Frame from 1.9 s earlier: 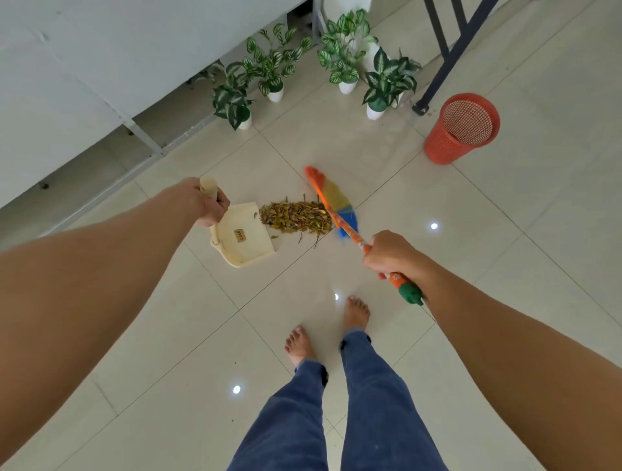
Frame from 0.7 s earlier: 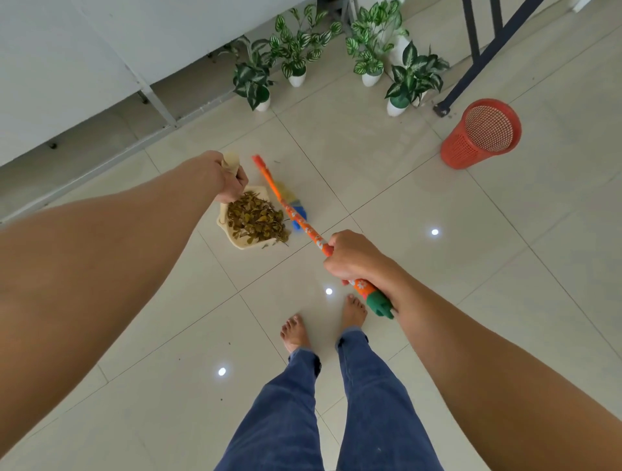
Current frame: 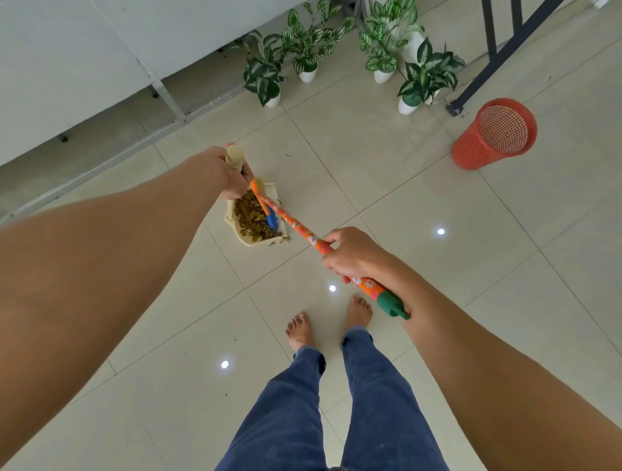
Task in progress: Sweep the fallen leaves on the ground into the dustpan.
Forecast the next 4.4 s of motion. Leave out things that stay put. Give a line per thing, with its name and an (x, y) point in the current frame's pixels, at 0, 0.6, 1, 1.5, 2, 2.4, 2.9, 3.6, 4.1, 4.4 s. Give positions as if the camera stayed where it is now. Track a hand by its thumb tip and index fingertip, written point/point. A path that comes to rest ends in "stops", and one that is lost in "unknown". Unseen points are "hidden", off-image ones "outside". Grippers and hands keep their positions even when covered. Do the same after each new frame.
orange broom with multicolored bristles: (296, 225) (318, 156) (309, 190) (335, 180) (355, 184) (357, 212) (259, 242) (286, 261) (280, 221) (278, 234)
right hand: (331, 262)/(322, 247) (359, 187)/(354, 185) (348, 205)/(341, 203) (373, 212)/(370, 211) (394, 214)/(390, 210) (398, 233)/(394, 229) (295, 252)/(297, 254) (313, 258)/(308, 261) (304, 231)/(301, 232) (284, 240)/(276, 232)

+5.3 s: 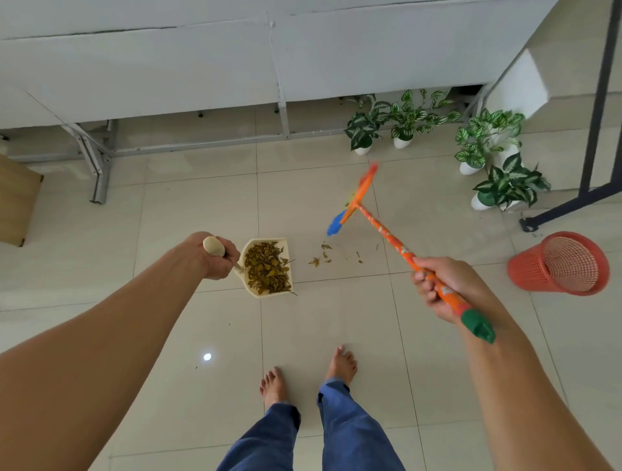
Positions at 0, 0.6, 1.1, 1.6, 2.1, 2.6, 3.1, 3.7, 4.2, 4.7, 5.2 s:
orange broom with multicolored bristles: (387, 234) (362, 289) (331, 290) (341, 294) (331, 284) (311, 278) (268, 288) (238, 293) (265, 307) (239, 348) (220, 361)
right hand: (412, 260)/(410, 262) (387, 330)/(389, 334) (346, 323)/(352, 322) (357, 333)/(358, 333) (352, 329)/(352, 328) (341, 328)/(339, 326) (298, 327)/(300, 326) (270, 335)/(271, 333) (293, 354)/(294, 352) (275, 394)/(277, 389) (255, 399)/(256, 394)

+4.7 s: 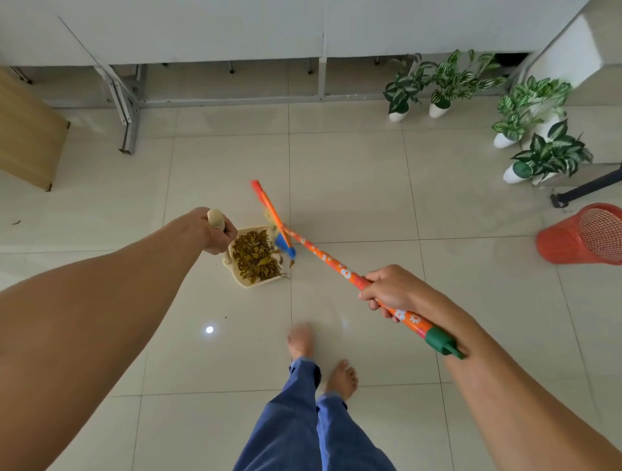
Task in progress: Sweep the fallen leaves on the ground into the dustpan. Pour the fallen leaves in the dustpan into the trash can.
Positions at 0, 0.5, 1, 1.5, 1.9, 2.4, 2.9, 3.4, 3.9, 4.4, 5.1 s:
orange broom with multicolored bristles: (325, 257) (303, 270) (315, 274) (327, 267) (322, 273) (306, 279) (288, 294) (380, 284) outside outside outside
cream long-handled dustpan: hidden hidden hidden hidden hidden hidden hidden hidden (538, 312) outside outside
pile of dry fallen leaves: hidden hidden hidden hidden hidden hidden hidden hidden (440, 232) (611, 237) outside
right hand: (364, 298)/(361, 297) (341, 305)/(338, 303) (340, 309)/(339, 309) (354, 307)/(354, 306) (353, 311)/(353, 308) (351, 321)/(348, 320) (325, 332)/(326, 331) (405, 343)/(403, 344) outside outside outside

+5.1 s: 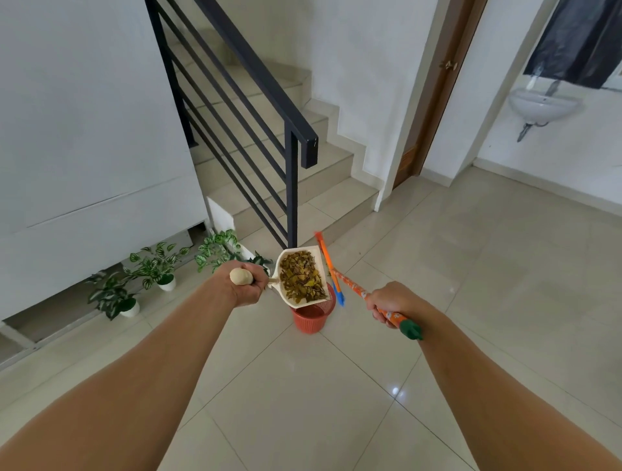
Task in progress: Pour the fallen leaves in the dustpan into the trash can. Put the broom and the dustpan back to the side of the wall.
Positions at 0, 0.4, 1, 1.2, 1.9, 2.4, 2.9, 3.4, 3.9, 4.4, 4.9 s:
orange broom with multicolored bristles: (350, 284) (374, 263) (388, 265) (393, 264) (403, 264) (405, 264) (404, 264) (367, 283) (241, 392) outside outside
cream long-handled dustpan: (300, 277) (318, 268) (338, 266) (343, 267) (348, 264) (348, 266) (351, 267) (310, 295) (158, 435) outside outside
pile of dry fallen leaves: (301, 277) (297, 278) (301, 281) (304, 283) (317, 302) (319, 309) (319, 309) (319, 309) hidden hidden hidden
left hand: (256, 269)/(252, 266) (296, 275)/(296, 272) (338, 289)/(336, 288) (343, 289)/(341, 286) (350, 289)/(343, 289) (349, 290)/(339, 289) (337, 281)/(336, 279) (282, 313)/(279, 310) (113, 470)/(106, 466) outside outside
right hand: (374, 311)/(374, 316) (396, 279)/(394, 281) (408, 280)/(407, 282) (412, 279)/(412, 279) (421, 278)/(420, 279) (423, 278)/(423, 280) (422, 276)/(422, 278) (387, 292)/(380, 294) (259, 388)/(248, 389) outside outside

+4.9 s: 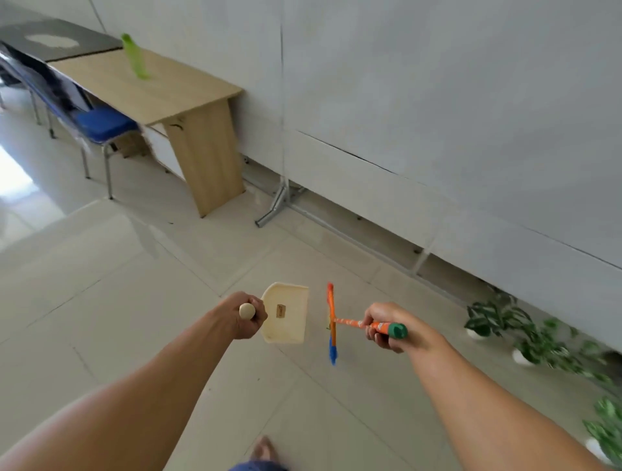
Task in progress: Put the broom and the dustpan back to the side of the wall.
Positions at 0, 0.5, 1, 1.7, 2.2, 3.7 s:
orange broom with multicolored bristles: (350, 322) (307, 222) (303, 172) (297, 131) (287, 129) (300, 135)
cream long-handled dustpan: (283, 313) (255, 213) (267, 169) (283, 146) (277, 139) (284, 135)
left hand: (262, 307)/(256, 302) (243, 204)/(239, 200) (261, 154)/(260, 149) (291, 127)/(291, 126) (293, 120)/(294, 121) (309, 105)/(307, 105)
right hand: (370, 326)/(362, 330) (322, 220)/(316, 221) (310, 156)/(304, 160) (299, 122)/(302, 125) (292, 116)/(293, 120) (309, 114)/(313, 119)

